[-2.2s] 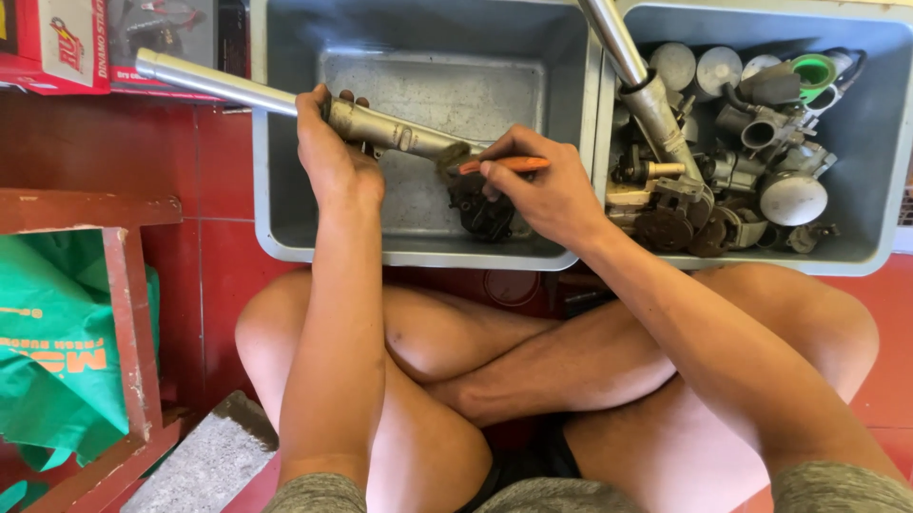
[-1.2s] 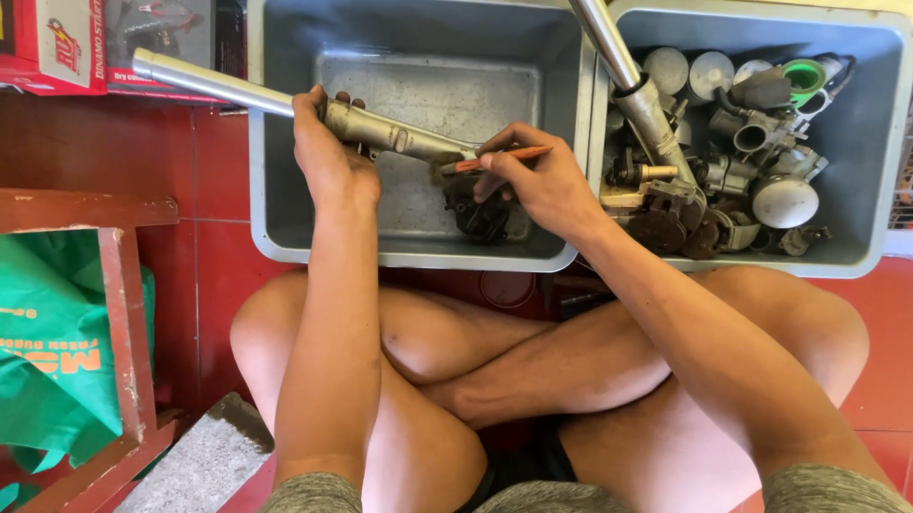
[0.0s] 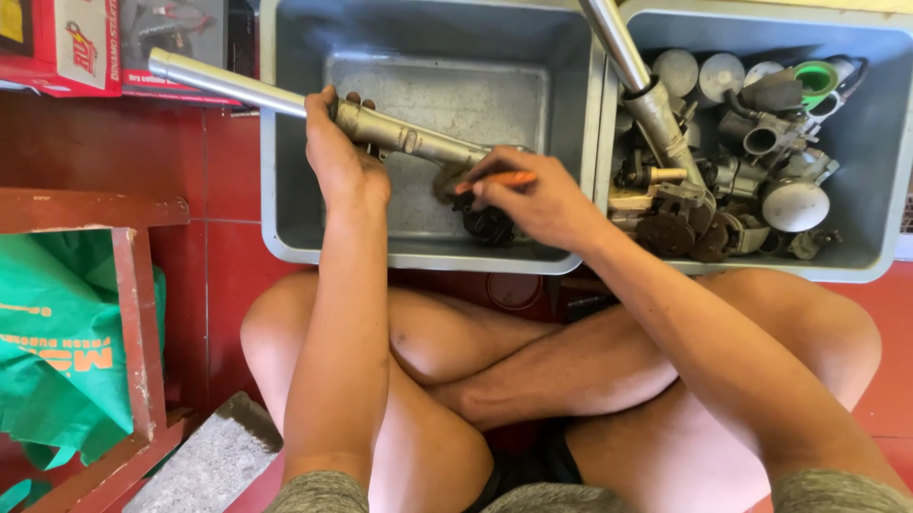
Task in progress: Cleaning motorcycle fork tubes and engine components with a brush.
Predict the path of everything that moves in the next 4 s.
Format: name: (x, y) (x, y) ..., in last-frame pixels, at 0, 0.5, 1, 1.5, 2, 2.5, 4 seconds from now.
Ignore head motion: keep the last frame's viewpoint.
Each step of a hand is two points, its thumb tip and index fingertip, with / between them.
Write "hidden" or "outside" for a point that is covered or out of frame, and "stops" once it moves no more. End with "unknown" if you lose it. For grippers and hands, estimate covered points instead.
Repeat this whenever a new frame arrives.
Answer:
orange-handled paintbrush: (482, 182) (528, 163) (529, 137) (521, 142) (540, 158) (520, 179) (492, 151)
right hand: (482, 191)/(473, 184) (520, 173)/(520, 168) (530, 149)/(528, 130) (525, 154)/(516, 136) (531, 163)/(546, 165) (518, 194)/(531, 195) (491, 170)/(480, 155)

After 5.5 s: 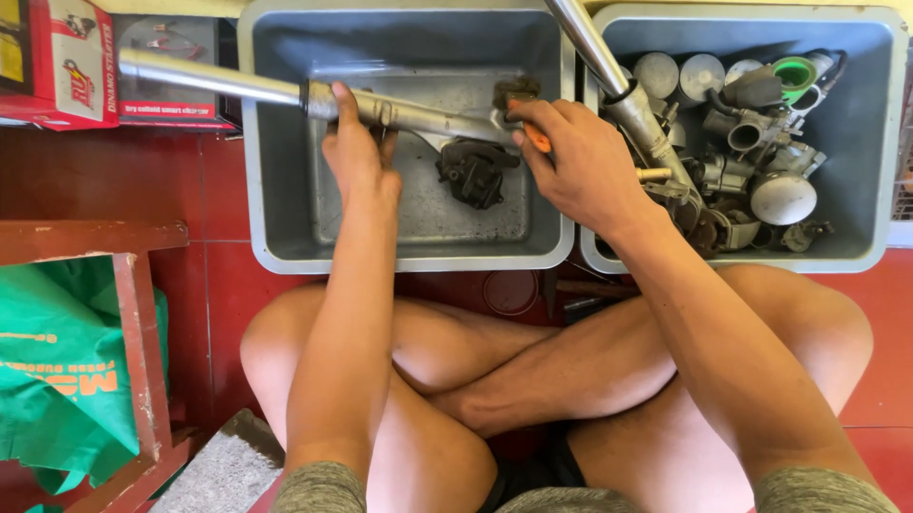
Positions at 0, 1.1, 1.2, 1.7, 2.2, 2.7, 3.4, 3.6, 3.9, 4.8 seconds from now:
silver fork leg with black brake caliper: (359, 105) (220, 64) (217, 57) (275, 24) (286, 14) (279, 7) (311, 69) (284, 67) (270, 75) (11, 131)
orange-handled paintbrush: (525, 121) (489, 192) (489, 193) (485, 191) (488, 191) (488, 186) stops
left hand: (335, 91)/(360, 96) (241, 63)/(213, 45) (236, 53)/(200, 28) outside outside outside (344, 64)/(317, 26) (324, 63)/(293, 36) (305, 74)/(275, 48) (3, 57)/(14, 64)
right hand: (521, 139)/(514, 114) (491, 215)/(481, 190) (492, 216)/(484, 193) (485, 208)/(478, 184) (487, 203)/(483, 185) (488, 198)/(483, 179) (486, 199)/(478, 176) stops

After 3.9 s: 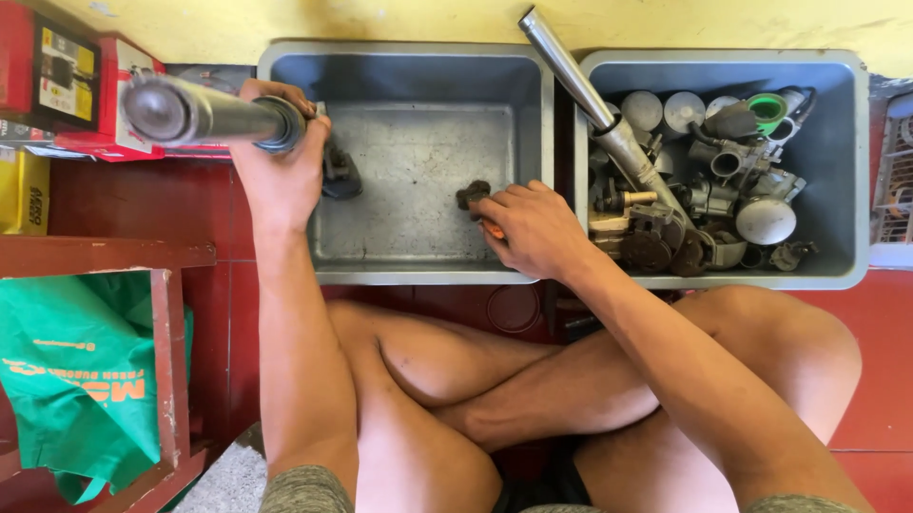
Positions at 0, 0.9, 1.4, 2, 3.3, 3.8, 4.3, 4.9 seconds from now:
silver fork leg with black brake caliper: (288, 125) (70, 176) (249, 137) (361, 146) (379, 135) (393, 116) (391, 109) (322, 202)
grimy fork leg without caliper: (615, 137) (615, 137) (615, 137) (615, 137) (626, 105) (660, 106) (626, 115) (791, 241)
orange-handled paintbrush: (484, 215) (479, 216) (494, 132) (574, 93) (663, 72) (709, 65) (656, 77) (879, 314)
left hand: (319, 124)/(293, 103) (70, 117)/(76, 122) (244, 92)/(258, 106) (334, 121)/(360, 123) (345, 115)/(363, 118) (359, 93)/(381, 101) (372, 92)/(393, 94) (668, 326)/(664, 209)
right hand: (487, 226)/(477, 207) (480, 227)/(472, 208) (467, 202)/(479, 153) (510, 153)/(561, 117) (619, 113)/(620, 97) (646, 109)/(661, 93) (613, 127)/(616, 113) (876, 192)/(861, 208)

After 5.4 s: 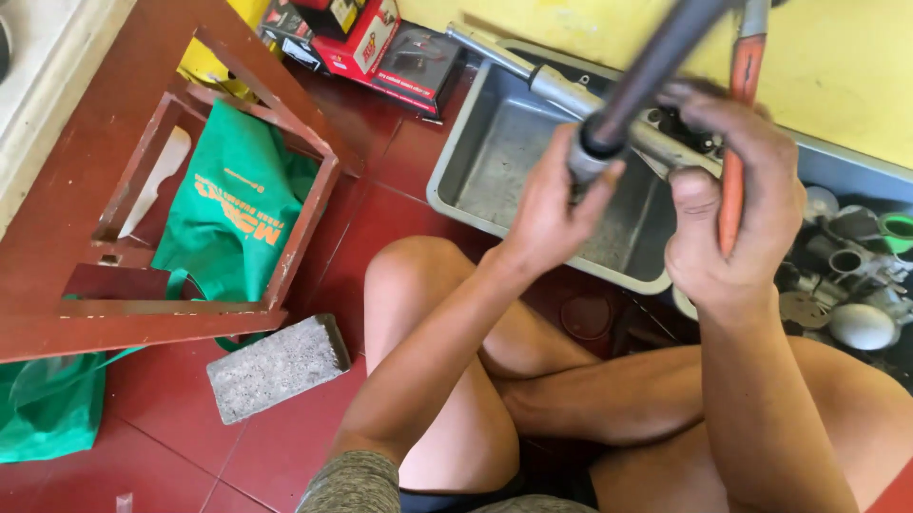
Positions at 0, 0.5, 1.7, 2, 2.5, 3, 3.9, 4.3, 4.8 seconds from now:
grimy fork leg without caliper: (596, 150) (514, 139) (533, 211) (533, 220) (539, 244) (593, 222) (603, 173) (620, 145) (628, 181)
orange-handled paintbrush: (743, 93) (669, 101) (611, 168) (586, 165) (593, 146) (589, 164) (562, 197) (592, 188) (623, 186)
left hand: (617, 171)/(603, 135) (540, 149)/(522, 130) (535, 31)/(542, 77) outside/(525, 65) outside/(523, 82) (585, 16)/(561, 72) outside/(569, 23) (556, 8)/(566, 78) (588, 55)/(584, 128)
right hand: (672, 173)/(700, 113) (666, 120)/(663, 96) (605, 157)/(604, 135) (577, 160)/(567, 143) (586, 139)/(579, 130) (580, 158)/(573, 153) (533, 189)/(538, 163) (553, 181)/(567, 138) (577, 184)/(590, 152)

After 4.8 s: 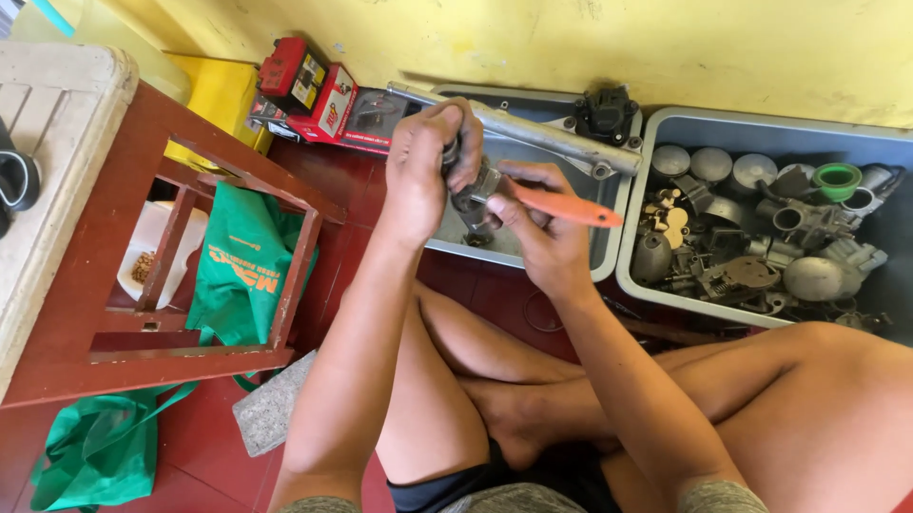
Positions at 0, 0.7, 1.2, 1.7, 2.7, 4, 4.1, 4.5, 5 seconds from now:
grimy fork leg without caliper: (471, 197) (473, 191) (465, 198) (477, 181) (537, 158) (510, 162) (513, 165) (511, 172) (499, 173)
orange-handled paintbrush: (535, 198) (552, 190) (522, 220) (522, 209) (592, 186) (542, 194) (550, 175) (537, 197) (538, 190)
left hand: (452, 107)/(470, 158) (487, 136)/(474, 190) (454, 110)/(473, 124) (505, 114)/(496, 93) (566, 88)/(578, 48) (500, 22)/(513, 13) (502, 36)/(520, 33) (490, 51)/(517, 81) (448, 57)/(488, 62)
right hand: (493, 202)/(503, 174) (512, 201)/(517, 176) (484, 219)/(502, 197) (489, 213)/(505, 185) (532, 184)/(560, 144) (524, 210)/(522, 195) (527, 190)/(524, 181) (521, 212)/(523, 210) (524, 205)/(517, 199)

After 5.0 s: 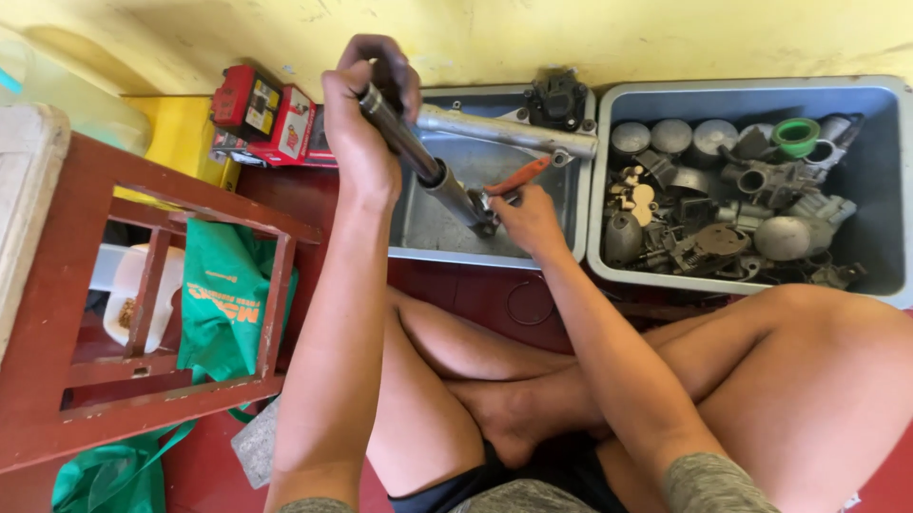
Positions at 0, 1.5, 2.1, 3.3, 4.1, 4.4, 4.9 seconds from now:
grimy fork leg without caliper: (435, 178) (447, 159) (440, 165) (406, 172) (450, 152) (441, 143) (435, 149)
orange-handled paintbrush: (506, 185) (508, 177) (493, 217) (506, 202) (512, 179) (504, 211) (513, 200)
left hand: (358, 71)/(399, 69) (403, 62)/(402, 100) (388, 64)/(394, 100) (326, 91)/(302, 88) (358, 43)/(378, 98) (329, 28)/(354, 78) (327, 30)/(356, 78)
right hand: (495, 203)/(488, 197) (495, 194)/(500, 195) (503, 236)/(502, 237) (504, 214)/(506, 213) (500, 189)/(489, 189) (512, 232)/(514, 230) (511, 215)/(513, 214)

